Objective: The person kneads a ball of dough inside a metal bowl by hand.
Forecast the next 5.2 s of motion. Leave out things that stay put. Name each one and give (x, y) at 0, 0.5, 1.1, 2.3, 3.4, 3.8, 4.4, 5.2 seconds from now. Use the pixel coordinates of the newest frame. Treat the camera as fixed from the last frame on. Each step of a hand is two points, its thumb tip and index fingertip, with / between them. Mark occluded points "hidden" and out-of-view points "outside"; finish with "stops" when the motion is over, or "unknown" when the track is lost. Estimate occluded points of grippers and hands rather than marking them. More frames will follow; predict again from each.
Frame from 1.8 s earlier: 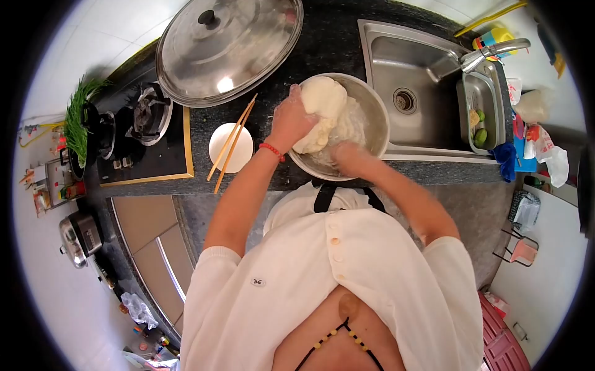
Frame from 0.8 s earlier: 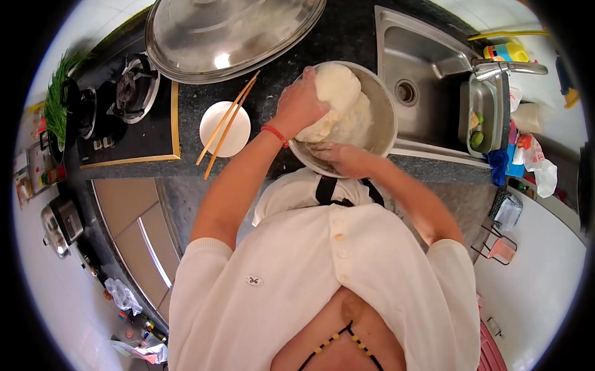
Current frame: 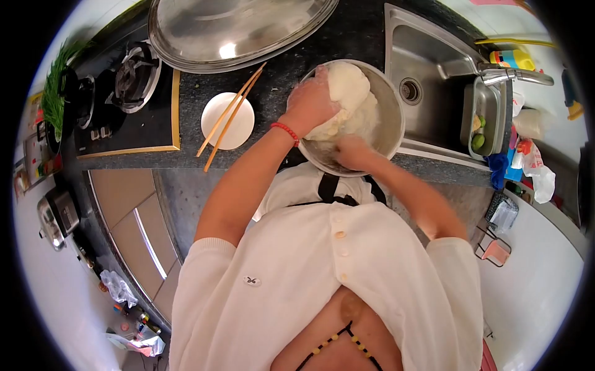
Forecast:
ball of white dough: (343, 97) (344, 99) (346, 100) (359, 107) (346, 118) (349, 113) (346, 121) (346, 115)
left hand: (335, 105)/(316, 68) (337, 105)/(317, 69) (337, 106)/(319, 68) (355, 113)/(344, 83) (335, 124)/(332, 122) (343, 126)/(337, 127) (337, 144)/(332, 141) (352, 150)/(348, 150)
right hand: (333, 155)/(335, 152) (326, 159)/(329, 157) (364, 147)/(357, 136) (391, 121)/(391, 119) (345, 123)/(349, 125) (350, 123)/(353, 124) (340, 138)/(343, 137) (358, 96)/(357, 98)

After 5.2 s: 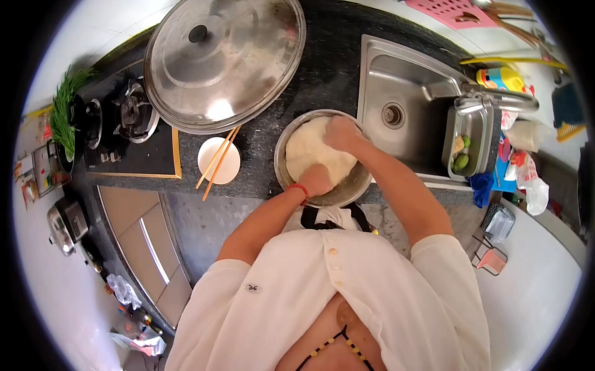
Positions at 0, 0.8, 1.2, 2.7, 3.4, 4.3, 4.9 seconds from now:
ball of white dough: (321, 151) (319, 148) (322, 154) (323, 165) (325, 157) (323, 155) (322, 151)
left hand: (327, 182)/(324, 181) (324, 173)/(321, 174) (319, 140)/(315, 138) (309, 174)/(308, 168) (313, 163)/(307, 158) (320, 157)/(320, 157) (327, 182)/(323, 181)
right hand: (330, 136)/(331, 135) (331, 143)/(336, 142) (336, 147)/(337, 148) (327, 176)/(326, 174) (317, 167)/(318, 165) (339, 151)/(339, 149) (331, 170)/(334, 167)

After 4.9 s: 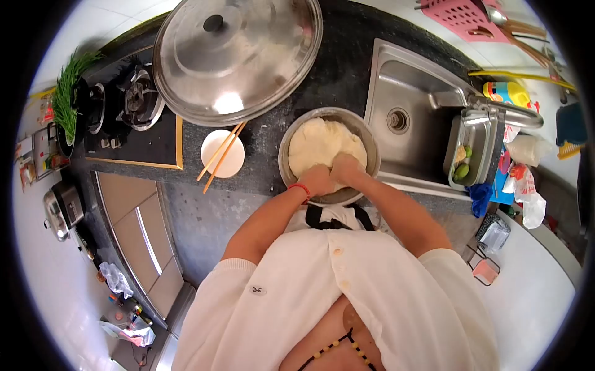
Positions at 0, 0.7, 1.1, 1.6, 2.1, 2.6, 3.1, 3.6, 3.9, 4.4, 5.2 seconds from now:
ball of white dough: (326, 151) (323, 151) (326, 169) (330, 158) (330, 155) (329, 155) (328, 152) (335, 157) (330, 155) (326, 169) (331, 160)
left hand: (329, 183)/(325, 181) (320, 174)/(319, 172) (309, 146)/(303, 147) (326, 178)/(319, 177) (326, 168)/(321, 167) (339, 181)/(331, 179) (335, 174)/(326, 170) (331, 146)/(332, 120) (332, 147)/(328, 122) (327, 156)/(316, 147) (323, 181)/(315, 177)
right hand: (335, 171)/(338, 168) (333, 158)/(338, 139) (333, 167)/(330, 159) (335, 175)/(336, 174) (328, 161)/(329, 160) (338, 171)/(339, 170) (335, 163)/(337, 162) (353, 158)/(365, 148) (349, 134)/(354, 127) (338, 189)/(336, 174) (331, 185)/(329, 184)

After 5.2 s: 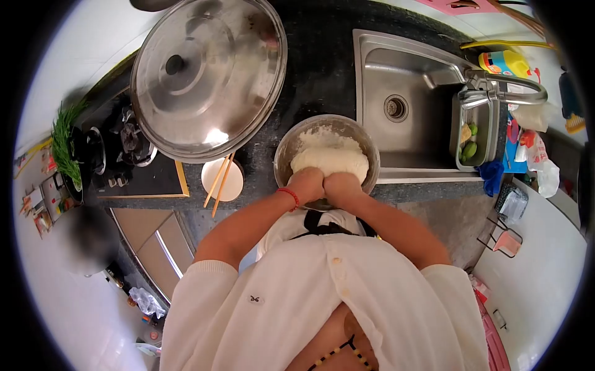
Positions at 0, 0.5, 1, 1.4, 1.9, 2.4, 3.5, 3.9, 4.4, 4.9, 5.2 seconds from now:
ball of white dough: (329, 166) (329, 164) (329, 160) (330, 156) (327, 168) (327, 164) (325, 153) stops
left hand: (324, 189)/(316, 186) (323, 183)/(316, 176) (324, 190)/(322, 188) (323, 187)/(321, 183) (319, 170)/(317, 137) (315, 169)/(320, 141) (314, 126)/(314, 147) (318, 120)/(315, 139) (334, 164)/(330, 175) (327, 170)/(316, 173) (321, 156)/(317, 165)
right hand: (333, 192)/(331, 190) (332, 190)/(333, 188) (334, 187)/(336, 186) (334, 184)/(336, 181) (336, 171)/(337, 141) (339, 169)/(340, 146) (327, 143)/(330, 146) (325, 133)/(331, 137) (333, 169)/(341, 169) (331, 165)/(335, 162) (328, 158)/(334, 156)

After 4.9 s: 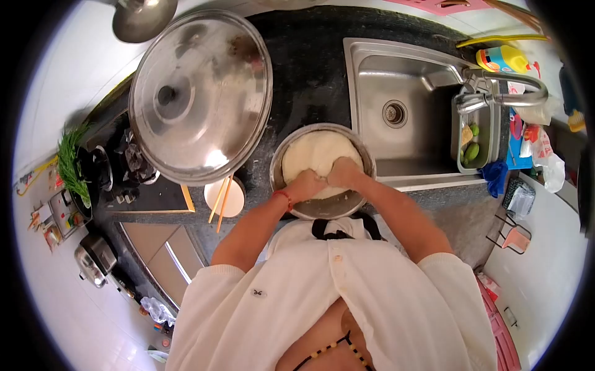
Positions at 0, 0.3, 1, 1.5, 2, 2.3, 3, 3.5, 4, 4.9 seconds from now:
left hand: (325, 184)/(315, 187) (317, 171)/(315, 180) (301, 149)/(307, 159) (303, 151)/(309, 163) (306, 147)/(309, 162) (307, 145)/(310, 159) (309, 145)/(312, 160) (326, 186)/(320, 191) (323, 190)/(313, 189) (315, 177)/(312, 152)
right hand: (330, 178)/(334, 174) (326, 172)/(331, 169) (311, 164)/(315, 165) (334, 212)/(341, 209) (314, 209)/(316, 207) (321, 204)/(311, 203) (313, 204)/(302, 203) (334, 192)/(338, 186) (329, 191)/(333, 189) (321, 162)/(326, 137)

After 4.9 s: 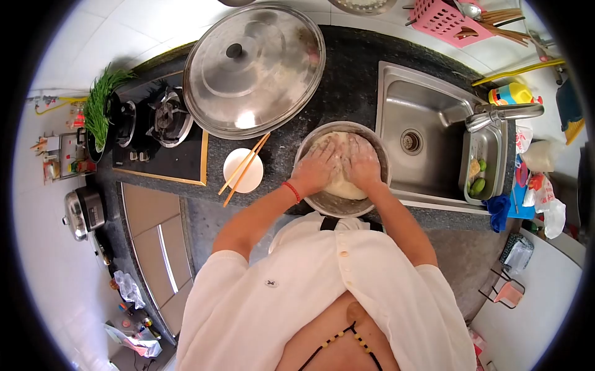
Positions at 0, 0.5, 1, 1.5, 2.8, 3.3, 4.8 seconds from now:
ball of white dough: (341, 165) (336, 179) (343, 176) (341, 171) (339, 181) (341, 176) (341, 171)
left hand: (335, 168)/(337, 145) (324, 182)/(328, 154) (333, 180)/(336, 158) (336, 163)/(333, 148) (333, 178)/(332, 161) (335, 173)/(335, 155) (336, 160)/(334, 143)
right hand: (343, 157)/(352, 135) (337, 189)/(340, 169) (355, 171)/(352, 153) (351, 157)/(350, 143) (352, 190)/(351, 159) (350, 167)/(349, 154) (349, 161)/(355, 148)

